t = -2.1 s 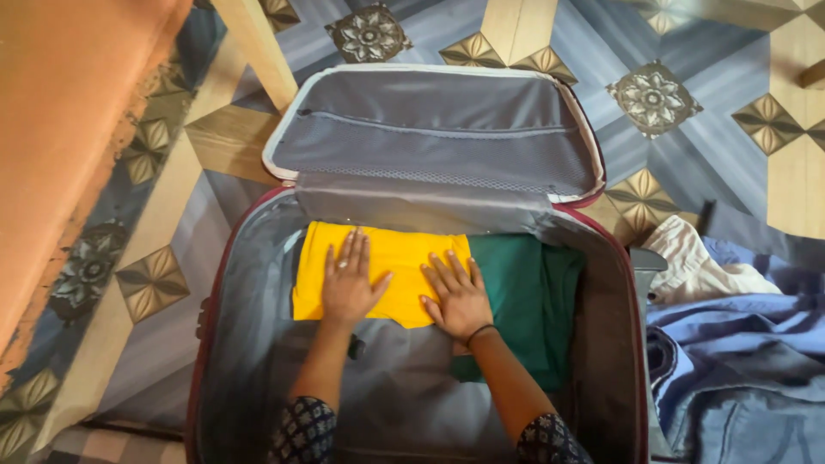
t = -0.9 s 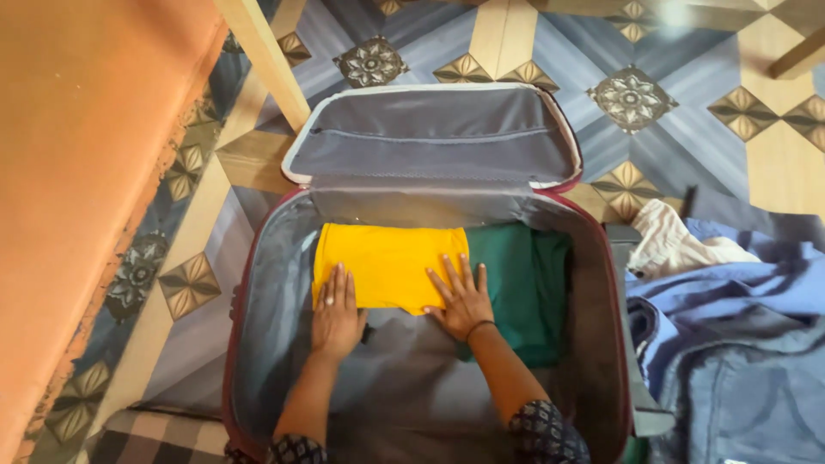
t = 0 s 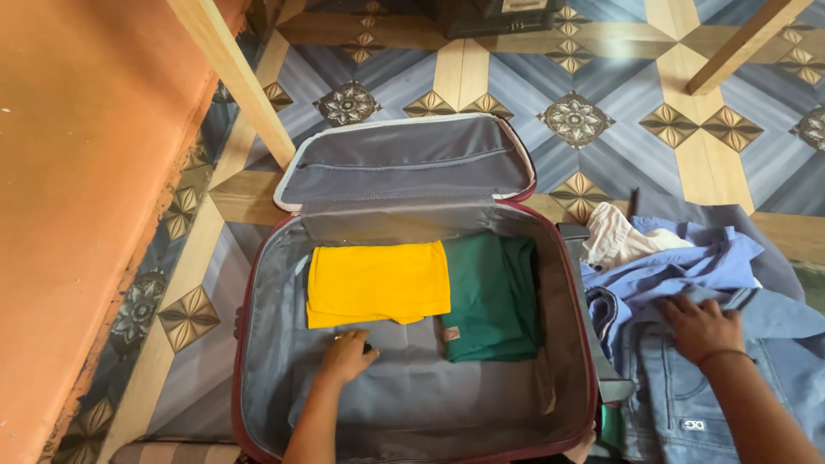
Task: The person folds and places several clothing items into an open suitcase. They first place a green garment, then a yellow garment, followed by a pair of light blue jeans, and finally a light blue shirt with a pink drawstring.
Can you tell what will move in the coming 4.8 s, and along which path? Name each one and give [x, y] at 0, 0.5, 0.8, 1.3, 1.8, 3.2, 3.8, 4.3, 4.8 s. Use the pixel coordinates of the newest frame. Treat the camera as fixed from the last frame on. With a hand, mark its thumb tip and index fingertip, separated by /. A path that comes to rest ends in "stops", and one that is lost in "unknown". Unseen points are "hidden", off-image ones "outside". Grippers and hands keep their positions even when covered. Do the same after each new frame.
light blue jeans: [715, 380] [711, 354] [597, 370] [373, 403] [346, 366] [401, 291] [413, 274] [416, 281] [422, 289]
left hand: [380, 350]/[367, 331] [381, 354]/[366, 337] [399, 334]/[383, 307] [329, 328]/[351, 322] [262, 287]/[282, 281] [107, 322]/[91, 335] [336, 367]/[335, 337] [329, 351]/[329, 342] [298, 353]/[302, 343]
right hand: [675, 329]/[658, 299] [672, 288]/[666, 261] [606, 268]/[591, 230] [507, 389]/[459, 361] [535, 410]/[507, 382] [547, 319]/[536, 286] [506, 322]/[498, 296] [546, 279]/[536, 263] [641, 385]/[608, 344]

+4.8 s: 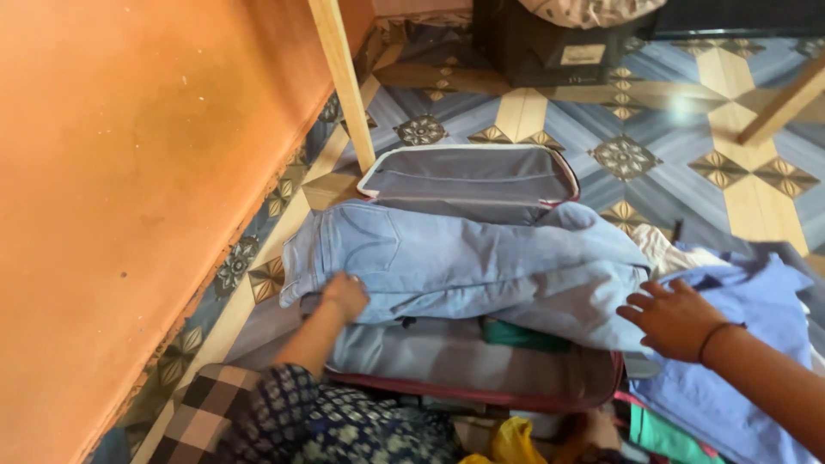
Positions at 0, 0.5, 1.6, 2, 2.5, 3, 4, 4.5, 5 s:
light blue jeans: [464, 268] [459, 265] [444, 261] [443, 255] [444, 247] [449, 246] [454, 253] [454, 250] [470, 208]
left hand: [358, 305]/[359, 300] [327, 305]/[333, 292] [332, 295]/[328, 283] [330, 296]/[332, 286] [326, 295]/[323, 274] [308, 277]/[300, 270] [317, 308]/[311, 284] [308, 292]/[307, 287] [279, 187]/[280, 176]
right hand: [645, 344]/[619, 311] [542, 278]/[534, 258] [542, 282]/[541, 272] [556, 282]/[568, 277] [576, 267]/[585, 264] [591, 268]/[595, 261] [612, 271]/[608, 247] [606, 265]/[605, 258] [702, 188]/[708, 181]

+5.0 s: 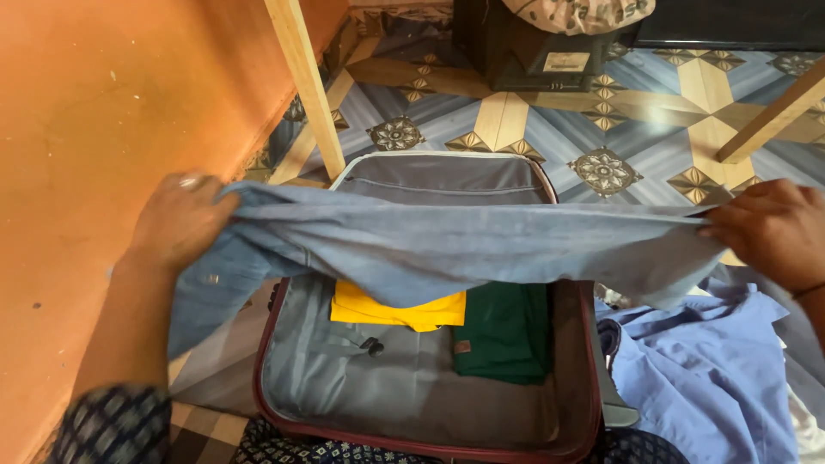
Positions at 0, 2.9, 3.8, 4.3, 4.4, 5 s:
light blue jeans: [451, 247] [521, 340] [440, 332] stops
left hand: [228, 218]/[230, 205] [447, 325]/[456, 329] [351, 310]/[335, 286] [374, 321]/[354, 316] [373, 307]/[357, 302] [363, 314]/[344, 316]
right hand: [706, 229]/[713, 222] [716, 328]/[723, 285] [495, 354]/[496, 328] [489, 346]/[494, 322] stops

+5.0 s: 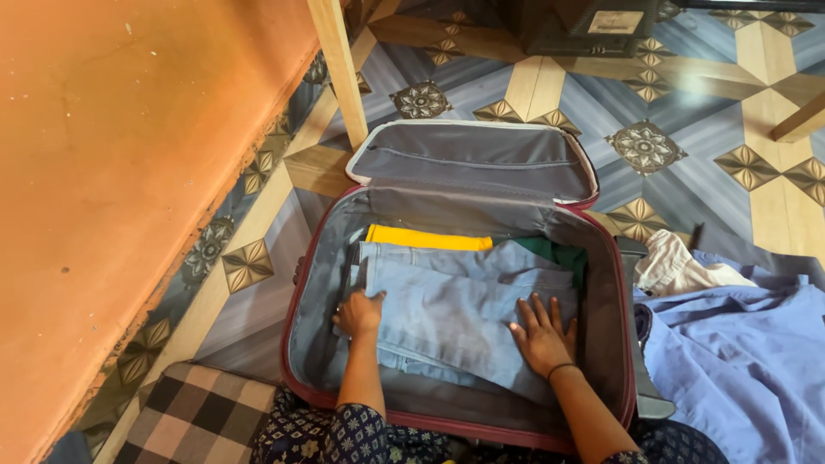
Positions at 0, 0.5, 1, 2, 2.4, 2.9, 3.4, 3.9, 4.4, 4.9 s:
left hand: [384, 291]/[365, 293] [375, 295]/[359, 290] [401, 275]/[386, 267] [392, 289]/[362, 261] [439, 317]/[412, 280] stops
right hand: [512, 327]/[522, 300] [514, 324]/[521, 299] [512, 324]/[519, 300] [509, 325]/[521, 298] [512, 327]/[523, 299] [507, 322]/[521, 299] [507, 322]/[522, 299] [506, 321]/[521, 299] [461, 337]/[471, 305] [454, 354]/[454, 325]

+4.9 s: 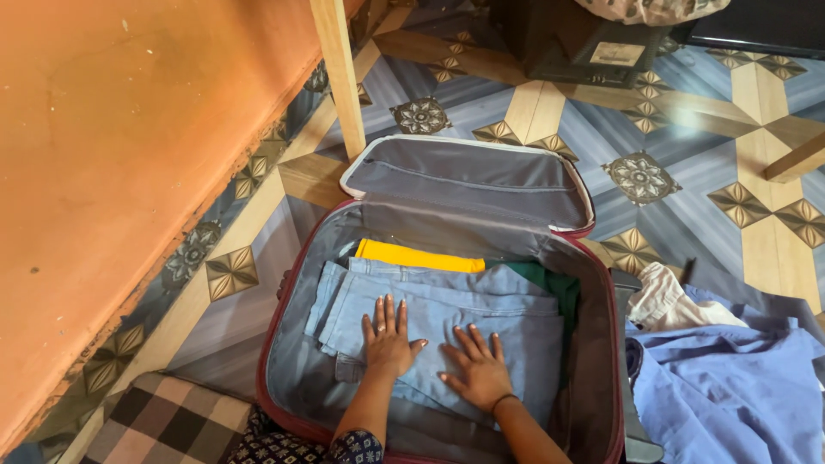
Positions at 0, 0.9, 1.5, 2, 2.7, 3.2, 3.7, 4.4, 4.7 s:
right hand: [443, 377]/[444, 346] [447, 373]/[446, 347] [447, 369]/[451, 335] [446, 367]/[450, 334] [447, 366]/[450, 334] [445, 364]/[450, 328] stops

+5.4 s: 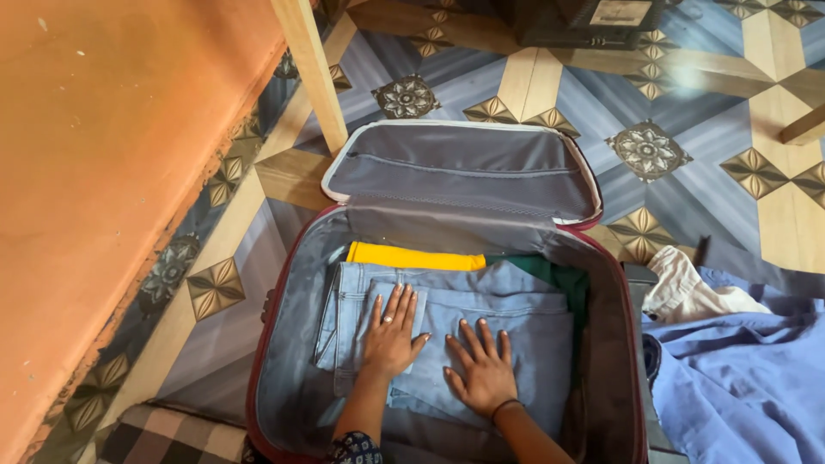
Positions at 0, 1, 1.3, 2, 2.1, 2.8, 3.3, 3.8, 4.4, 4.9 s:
light blue jeans: [451, 342] [448, 343] [451, 345] [451, 345] [451, 346] [453, 346] [452, 346] [457, 349] [489, 345] [488, 345]
left hand: [427, 336]/[411, 294] [429, 361]/[413, 313] [435, 370]/[415, 320] [354, 320]/[319, 318] [356, 323]/[320, 319] [348, 331]/[322, 328] [367, 323]/[347, 327] [376, 344]/[349, 309] [439, 357]/[418, 297] [476, 359]/[449, 302]
right hand: [448, 372]/[448, 336] [449, 369]/[445, 341] [447, 367]/[446, 331] [448, 369]/[444, 337] [448, 369]/[444, 338] [448, 368]/[445, 338] [447, 368]/[444, 336] [416, 401]/[410, 358] [460, 326]/[440, 318] [479, 325]/[458, 315]

